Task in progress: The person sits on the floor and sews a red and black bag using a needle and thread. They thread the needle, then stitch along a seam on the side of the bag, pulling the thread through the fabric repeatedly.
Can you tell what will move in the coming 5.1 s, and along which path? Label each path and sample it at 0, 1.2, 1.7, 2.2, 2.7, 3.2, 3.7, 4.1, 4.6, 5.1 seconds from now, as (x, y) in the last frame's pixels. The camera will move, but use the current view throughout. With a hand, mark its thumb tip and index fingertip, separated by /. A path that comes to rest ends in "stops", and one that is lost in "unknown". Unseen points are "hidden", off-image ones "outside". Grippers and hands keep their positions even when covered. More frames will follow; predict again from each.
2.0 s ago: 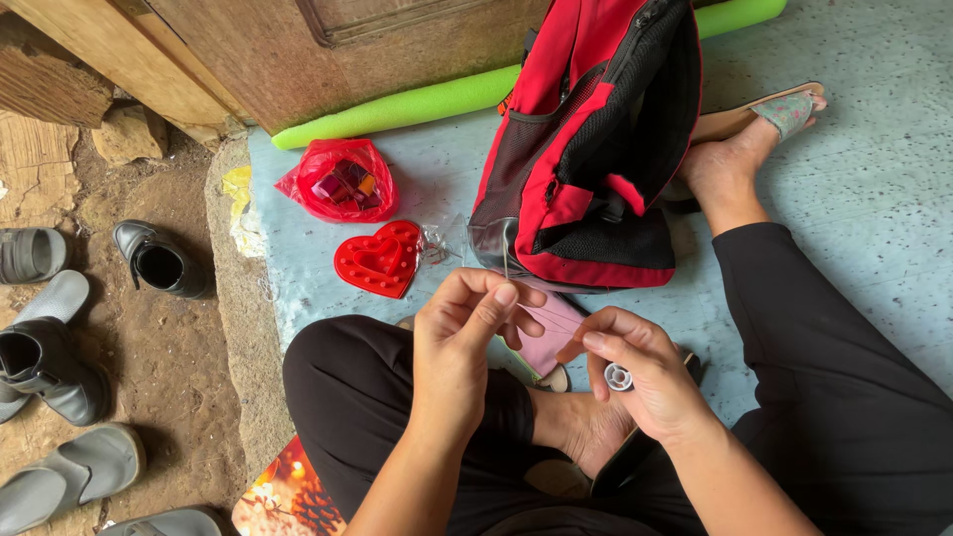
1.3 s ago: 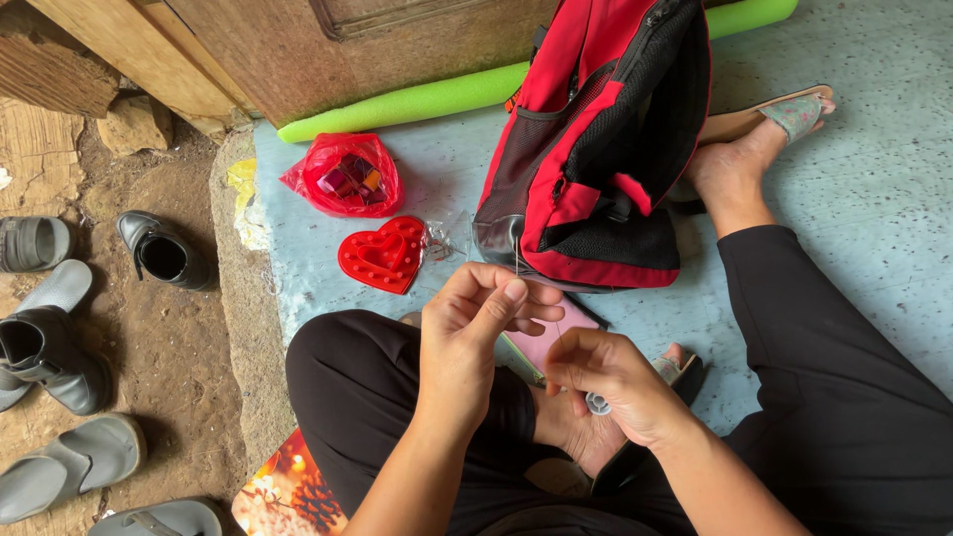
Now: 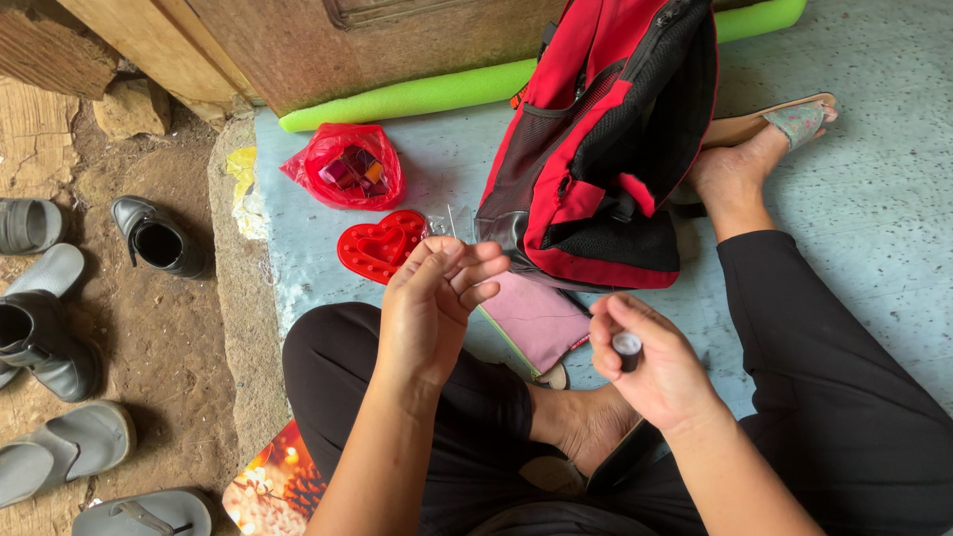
black thread spool: (627, 350) (621, 327) (627, 319) (617, 329) (611, 334) (612, 334) (611, 334) (612, 337) (643, 329) (639, 325)
left hand: (448, 242)/(459, 248) (338, 218)/(348, 221) (338, 217)/(345, 218) (335, 210)/(341, 211) (333, 208)/(338, 209) (314, 198)/(321, 202) (287, 197)/(290, 200) (270, 197)/(275, 200) (219, 211)/(222, 213) (204, 201)/(209, 206)
right hand: (620, 302)/(601, 313) (645, 293)/(637, 297) (641, 292)/(634, 296) (638, 292)/(630, 296) (635, 295)/(627, 300) (636, 300)/(629, 303) (633, 306)/(628, 310) (627, 311)/(624, 314) (647, 308)/(644, 310) (644, 304)/(645, 304)

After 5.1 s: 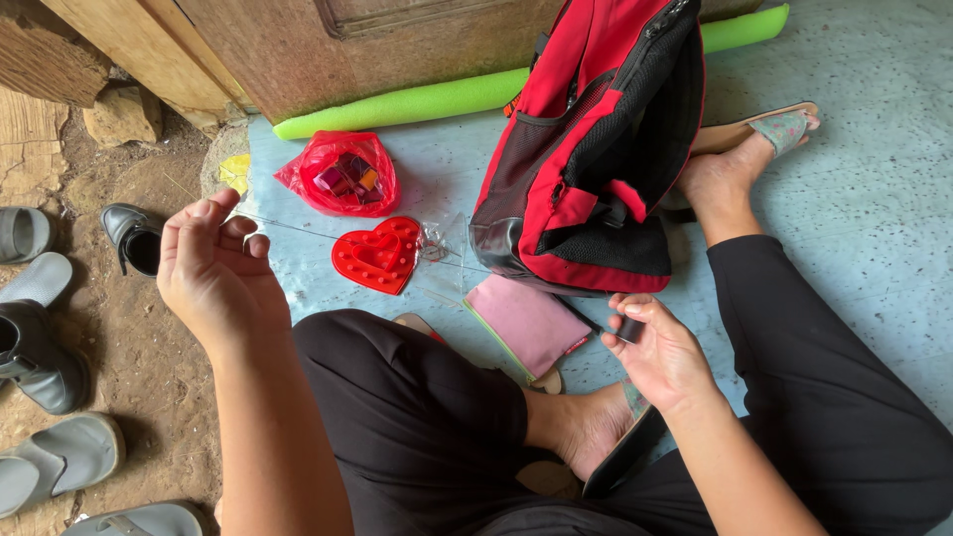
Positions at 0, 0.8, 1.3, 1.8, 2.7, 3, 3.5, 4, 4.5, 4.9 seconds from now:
black thread spool: (630, 329) (622, 339) (662, 340) (678, 317) (684, 300) (714, 282) (766, 251) (822, 217) (888, 210) (878, 215)
left hand: (198, 209)/(203, 213) (189, 209)/(190, 214) (195, 221)/(203, 224) (209, 226)/(213, 228) (320, 230)/(318, 236) (394, 224)/(382, 213) (601, 277)/(599, 268) (462, 259)/(468, 264) (371, 237)/(376, 244) (368, 227)/(370, 238)
right hand: (635, 308)/(636, 309) (625, 319)/(625, 320) (653, 310)/(649, 309) (682, 294)/(680, 291) (659, 268)/(653, 268) (640, 261)/(634, 262) (675, 241)/(665, 242) (811, 172)/(807, 178) (875, 170)/(878, 182) (864, 182)/(868, 187)

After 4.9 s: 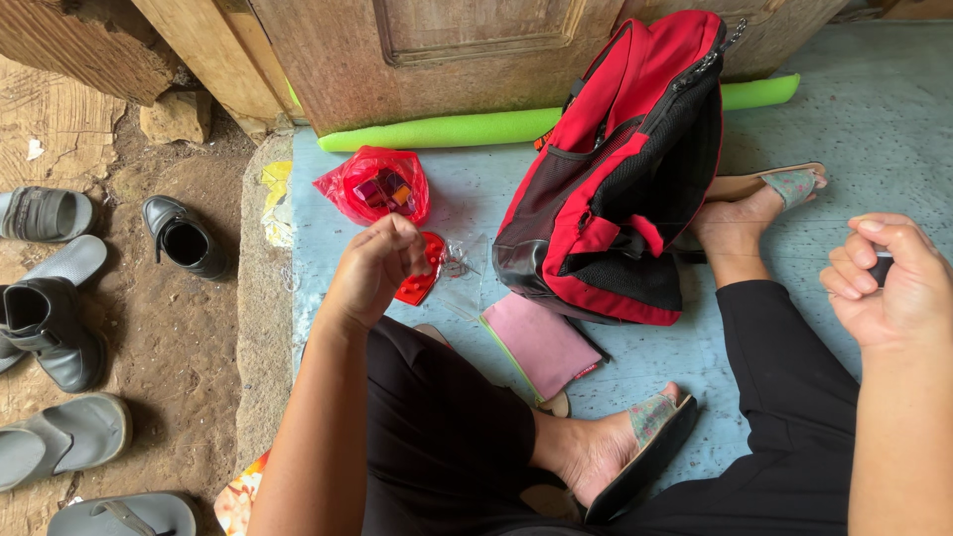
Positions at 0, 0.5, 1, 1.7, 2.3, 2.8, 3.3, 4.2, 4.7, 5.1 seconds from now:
black thread spool: (880, 268) (864, 284) (855, 295) (746, 313) (699, 335) (689, 333) (705, 342) (689, 350) (688, 349) (695, 356)
left hand: (407, 229)/(408, 238) (413, 264)/(419, 260) (399, 234)/(402, 246) (313, 194)/(323, 199) (248, 189)/(254, 188) (244, 190)/(246, 193) (237, 191)/(238, 193) (209, 186)/(211, 188) (185, 178)/(185, 177) (183, 183)/(185, 182)
right hand: (869, 236)/(872, 241) (856, 247)/(855, 257) (849, 256)/(848, 265) (751, 290)/(753, 290) (701, 317)/(698, 319) (694, 312)/(687, 313) (703, 319)/(703, 323) (692, 325)/(689, 326) (692, 323)/(688, 322) (684, 329)/(682, 329)

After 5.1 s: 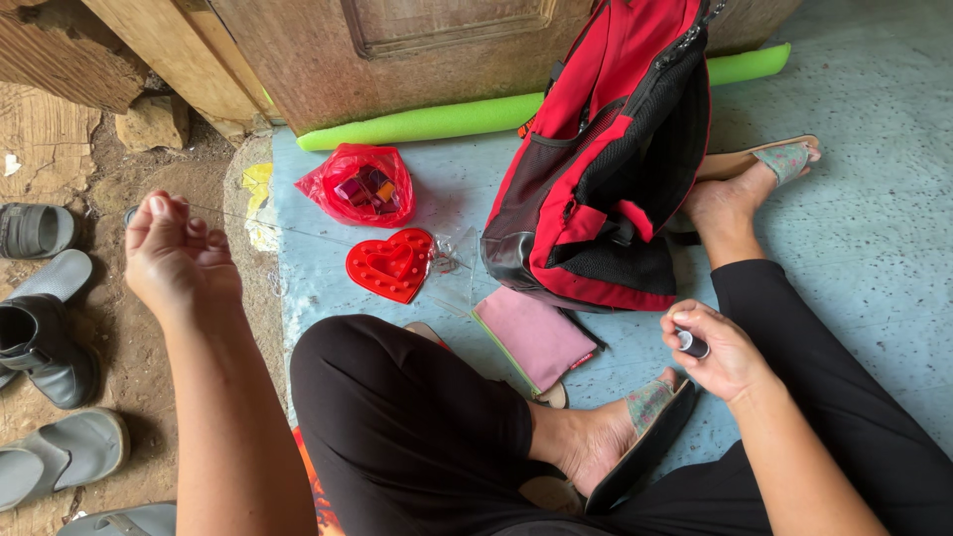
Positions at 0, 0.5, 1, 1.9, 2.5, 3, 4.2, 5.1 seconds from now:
black thread spool: (691, 344) (692, 353) (664, 343) (607, 323) (597, 335) (586, 347) (504, 318) (484, 283)
small clear plastic bag: (453, 264) (453, 264) (453, 264) (453, 264) (453, 264) (453, 263) (420, 234) (432, 226)
left hand: (153, 200)/(155, 199) (178, 212)/(180, 211) (212, 218)/(214, 220) (342, 241)/(343, 236) (449, 284)/(453, 285) (446, 290)/(450, 284) (422, 253)/(406, 252) (410, 250)/(404, 215)
right hand: (678, 316)/(677, 317) (662, 336)/(655, 340) (663, 344)/(657, 348) (599, 293)/(591, 295) (586, 310)/(577, 311) (574, 320)/(566, 323) (491, 295)/(485, 300) (480, 252)/(478, 251)

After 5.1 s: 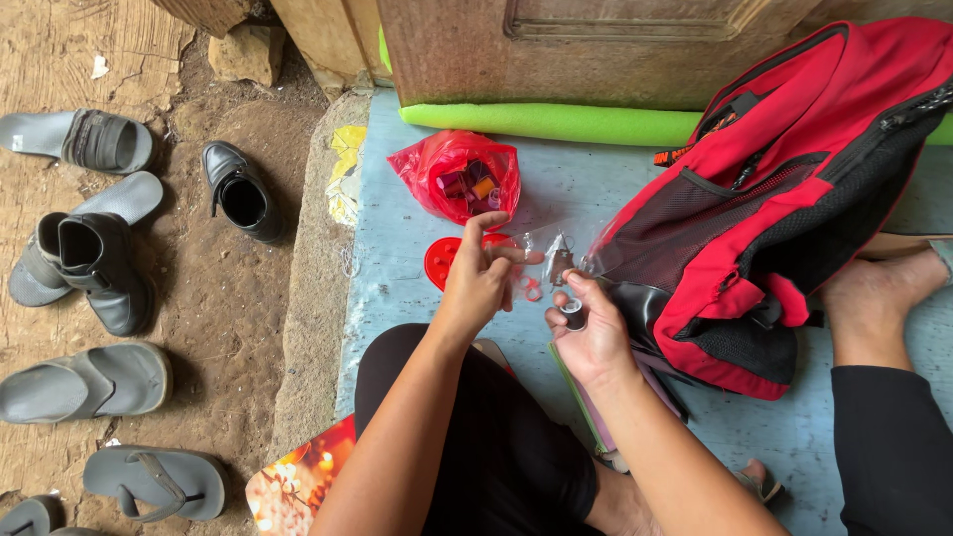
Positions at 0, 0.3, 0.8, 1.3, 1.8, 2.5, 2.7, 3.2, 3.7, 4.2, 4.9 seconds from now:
black thread spool: (573, 313) (581, 310) (585, 307) (582, 306) (587, 308) (584, 313) (583, 315) (585, 316) (591, 316) (597, 312) (578, 325)
small clear plastic bag: (554, 256) (575, 251) (567, 249) (563, 250) (568, 248) (578, 251) (584, 252) (589, 253) (606, 250) (613, 249) (594, 264)
razor blade: (558, 266) (568, 264) (573, 260) (566, 257) (574, 259) (564, 251) (564, 254) (565, 261) (573, 270) (581, 268) (557, 280)
left hand: (502, 261)/(503, 217) (508, 277)/(515, 208) (541, 272)/(521, 214) (552, 280)/(532, 216) (541, 272)/(514, 210) (526, 256)/(510, 212) (512, 262)/(508, 217) (522, 268)/(519, 216) (497, 244)/(513, 219) (529, 272)/(537, 266) (554, 271)/(549, 270)
right hand: (576, 277)/(574, 274) (581, 278)/(578, 274) (587, 274)/(584, 271) (584, 272)/(583, 268) (591, 269)/(584, 262) (582, 276)/(579, 272) (579, 278)/(577, 274) (583, 277)/(579, 274) (592, 274)/(587, 269) (599, 269)/(596, 265) (575, 284)/(570, 281)

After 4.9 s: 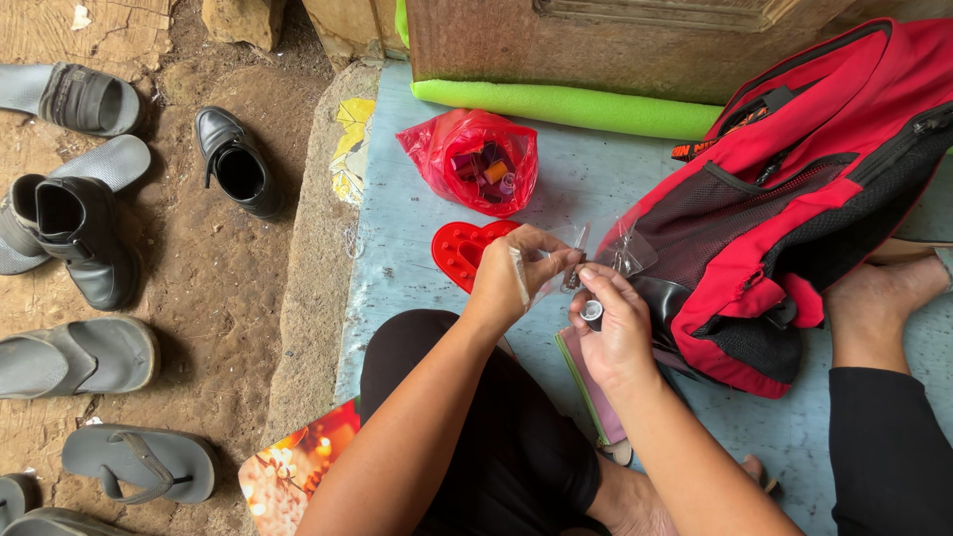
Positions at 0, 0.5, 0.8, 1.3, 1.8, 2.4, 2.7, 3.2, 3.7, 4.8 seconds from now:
black thread spool: (591, 314) (602, 307) (601, 308) (600, 322) (667, 365) (750, 443) (775, 472) (770, 493) (757, 500) (736, 432)
small clear plastic bag: (614, 253) (593, 244) (578, 241) (563, 211) (547, 205) (568, 235) stops
razor blade: (573, 268) (557, 229) (527, 221) (547, 208) (528, 182) (646, 365) (735, 434) (739, 464) (724, 447) (499, 238)
left hand: (573, 258)/(566, 256) (541, 226)/(541, 232) (507, 218)/(507, 222) (530, 204)/(529, 208) (520, 175)/(512, 185) (620, 365)/(623, 340) (714, 437)/(710, 423) (730, 461)/(724, 446) (721, 446)/(711, 445) (492, 237)/(491, 236)
right hand: (591, 273)/(585, 269) (609, 261)/(604, 258) (608, 262)/(606, 261) (601, 282)/(593, 284) (670, 324)/(661, 319) (756, 382)/(739, 378) (783, 409)/(762, 402) (760, 435)/(751, 426) (741, 444)/(734, 435) (742, 378)/(728, 368)

